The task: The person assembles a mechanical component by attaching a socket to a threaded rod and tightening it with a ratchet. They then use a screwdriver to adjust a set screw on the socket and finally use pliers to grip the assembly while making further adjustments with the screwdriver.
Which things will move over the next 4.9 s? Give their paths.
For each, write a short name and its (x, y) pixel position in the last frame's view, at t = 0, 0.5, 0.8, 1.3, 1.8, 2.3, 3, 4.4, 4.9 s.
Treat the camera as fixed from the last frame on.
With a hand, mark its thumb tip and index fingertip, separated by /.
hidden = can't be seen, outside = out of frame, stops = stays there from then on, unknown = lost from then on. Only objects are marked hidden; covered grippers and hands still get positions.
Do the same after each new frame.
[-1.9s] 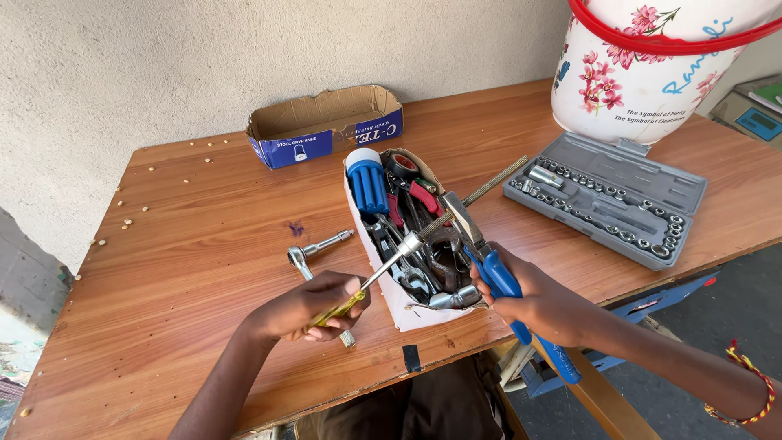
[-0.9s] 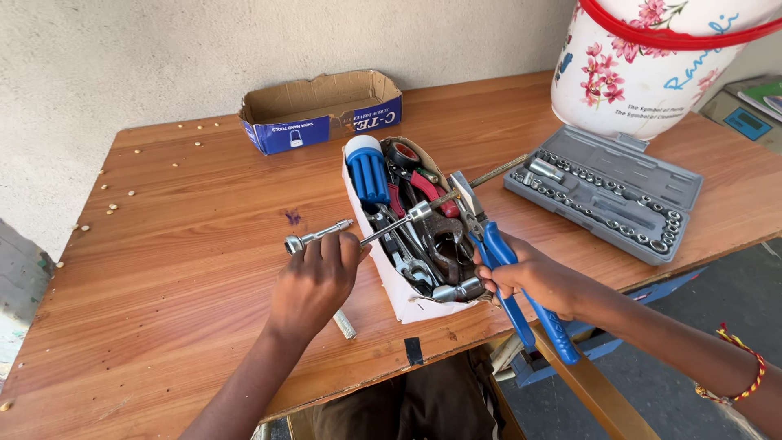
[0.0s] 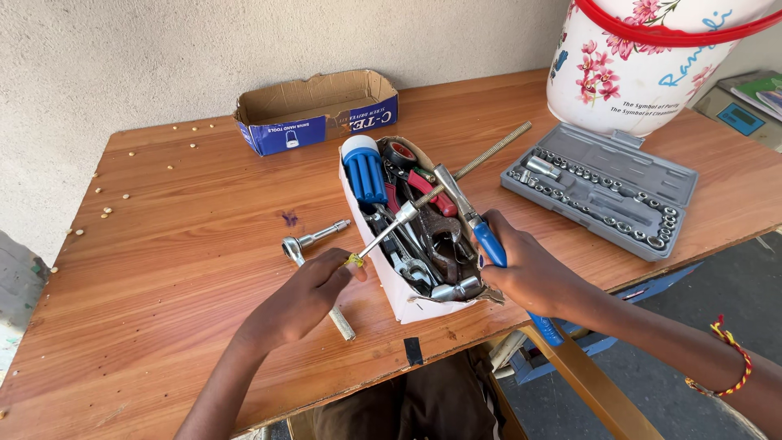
blue-handled pliers: (494, 247) (505, 249) (506, 250) (501, 265) (498, 255) stops
threaded metal rod: (473, 165) (486, 166) (493, 163) (482, 181) (478, 168) (481, 169) (493, 164) (486, 162) (483, 165)
left hand: (357, 275)/(359, 270) (360, 265)/(371, 285) (370, 270)/(358, 273) (327, 253)/(329, 248) (357, 258)/(341, 266) (348, 269)/(354, 290) (362, 265)/(344, 270) (350, 264)/(344, 260) (316, 252)/(319, 240)
right hand: (482, 269)/(481, 245) (496, 272)/(489, 250) (495, 270)/(496, 247) (483, 278)/(477, 265) (487, 275)/(481, 253) (487, 274)/(482, 254) (491, 266)/(488, 224) (487, 267)/(485, 227) (486, 273)/(486, 254)

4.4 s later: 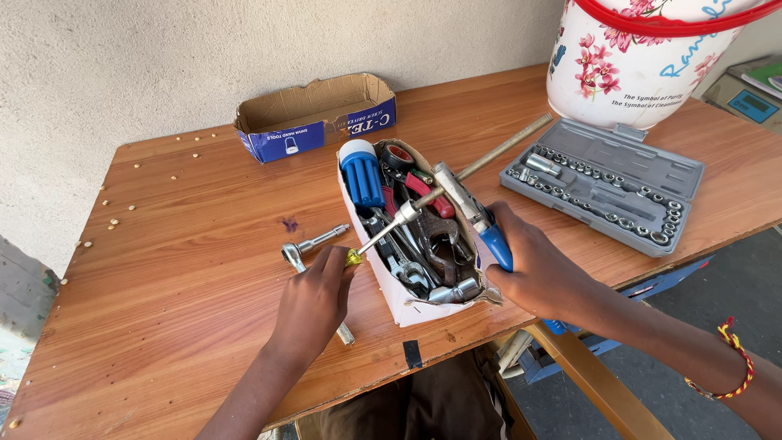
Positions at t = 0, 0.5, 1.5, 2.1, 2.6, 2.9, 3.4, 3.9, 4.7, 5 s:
blue-handled pliers: (497, 246) (501, 250) (501, 258) (498, 263) (499, 275) (502, 273) (505, 275) (516, 296) (497, 280) (492, 272)
yellow-handled socket screwdriver: (363, 249) (355, 249) (369, 280) (373, 266) (358, 261) (362, 254) (369, 268) (380, 304) (360, 275) (355, 265)
threaded metal rod: (483, 161) (480, 164) (478, 176) (485, 183) (481, 185) (480, 186) (486, 187) (503, 212) (487, 193) (486, 181)
left hand: (349, 268)/(344, 264) (314, 258)/(317, 246) (357, 296)/(360, 310) (366, 280)/(354, 287) (333, 262)/(321, 271) (343, 265)/(329, 261) (359, 280)/(351, 282) (378, 324)/(370, 338) (353, 285)/(343, 288) (342, 275)/(331, 283)
right hand: (486, 268)/(484, 228) (486, 274)/(486, 254) (494, 282)/(490, 256) (489, 279)/(489, 247) (486, 299)/(477, 274) (489, 299)/(476, 275) (497, 304)/(480, 273) (505, 316)/(483, 265) (486, 301)/(475, 268) (480, 296)/(474, 264)

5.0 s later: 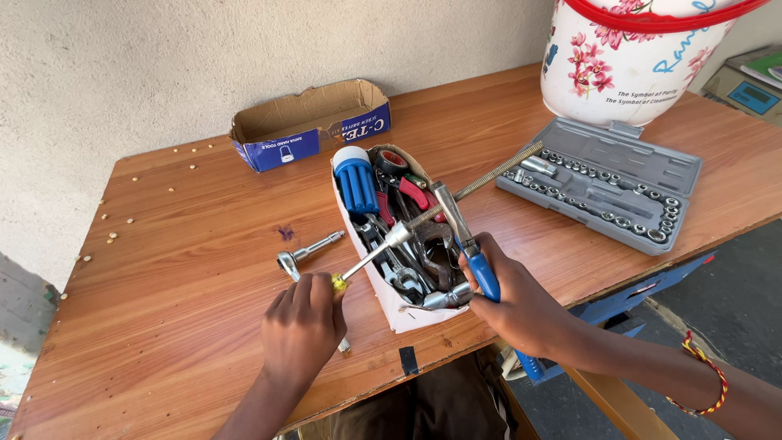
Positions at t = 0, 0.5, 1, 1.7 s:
blue-handled pliers: (484, 276) (484, 270) (482, 270) (467, 329)
yellow-handled socket screwdriver: (348, 274) (350, 263) (364, 275) (327, 304)
threaded metal rod: (474, 186) (471, 183) (468, 185) (462, 281)
left hand: (336, 285)/(325, 293) (347, 286)/(327, 267) (357, 294)/(356, 298) (326, 288)/(305, 307)
right hand: (473, 301)/(466, 270) (471, 295)/(464, 268) (472, 296)/(462, 268) (467, 343)/(467, 285)

